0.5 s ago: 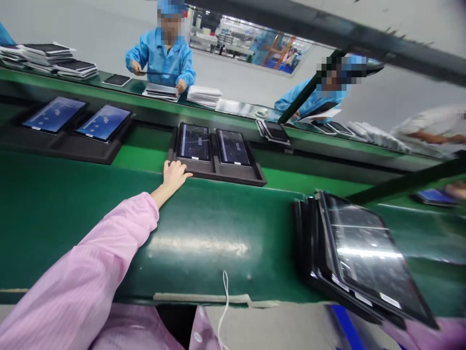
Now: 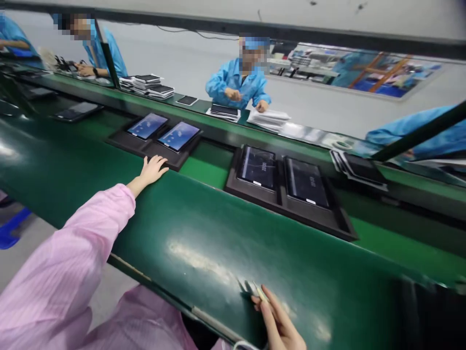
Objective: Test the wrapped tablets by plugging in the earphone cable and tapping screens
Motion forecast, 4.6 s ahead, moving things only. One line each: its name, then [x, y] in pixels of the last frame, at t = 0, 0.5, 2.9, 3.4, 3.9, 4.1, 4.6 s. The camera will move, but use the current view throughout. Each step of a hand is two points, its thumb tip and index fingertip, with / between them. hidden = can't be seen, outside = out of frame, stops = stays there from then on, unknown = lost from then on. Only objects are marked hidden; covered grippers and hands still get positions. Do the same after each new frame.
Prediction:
black tray with two wrapped tablets: [157, 138] [159, 150] [159, 254] stops
white earphone cable: [246, 342] hidden outside outside outside outside outside
left hand: [169, 169]/[169, 162] [173, 170]/[172, 171] [129, 254]/[142, 257] [125, 229]/[136, 225] [150, 209]/[161, 205] [163, 207]/[174, 203] [136, 196]/[142, 189]

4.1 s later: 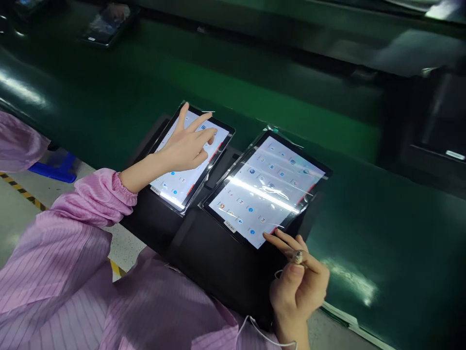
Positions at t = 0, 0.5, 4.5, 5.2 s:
black tray with two wrapped tablets: [202, 202] [202, 202] [189, 178] [188, 179]
white earphone cable: [251, 323] [264, 323] hidden [213, 196]
left hand: [203, 151]/[217, 146] [167, 135]/[174, 126] [111, 142]/[124, 132] [153, 96]/[161, 90]
right hand: [291, 262]/[278, 258] [289, 219]/[281, 214] unknown

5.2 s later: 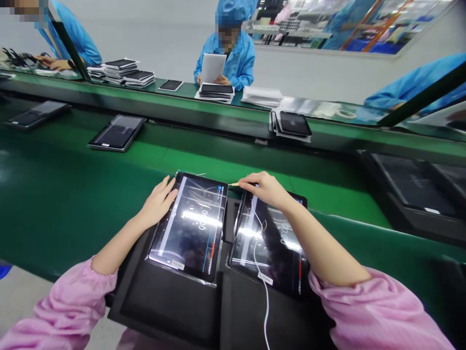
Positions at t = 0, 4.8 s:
white earphone cable: [262, 277] [210, 277]
left hand: [176, 190]/[174, 179] [178, 205]/[177, 183]
right hand: [239, 183]/[235, 187] [214, 300]/[206, 298]

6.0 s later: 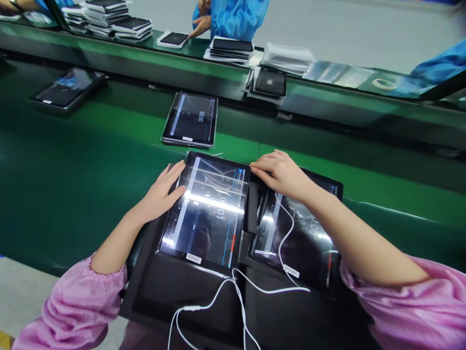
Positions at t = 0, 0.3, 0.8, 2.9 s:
white earphone cable: [234, 274] [235, 274] [234, 273] [226, 265]
right hand: [251, 168]/[246, 172] [251, 169]/[246, 172] [253, 167]/[246, 171] [382, 195]/[369, 183]

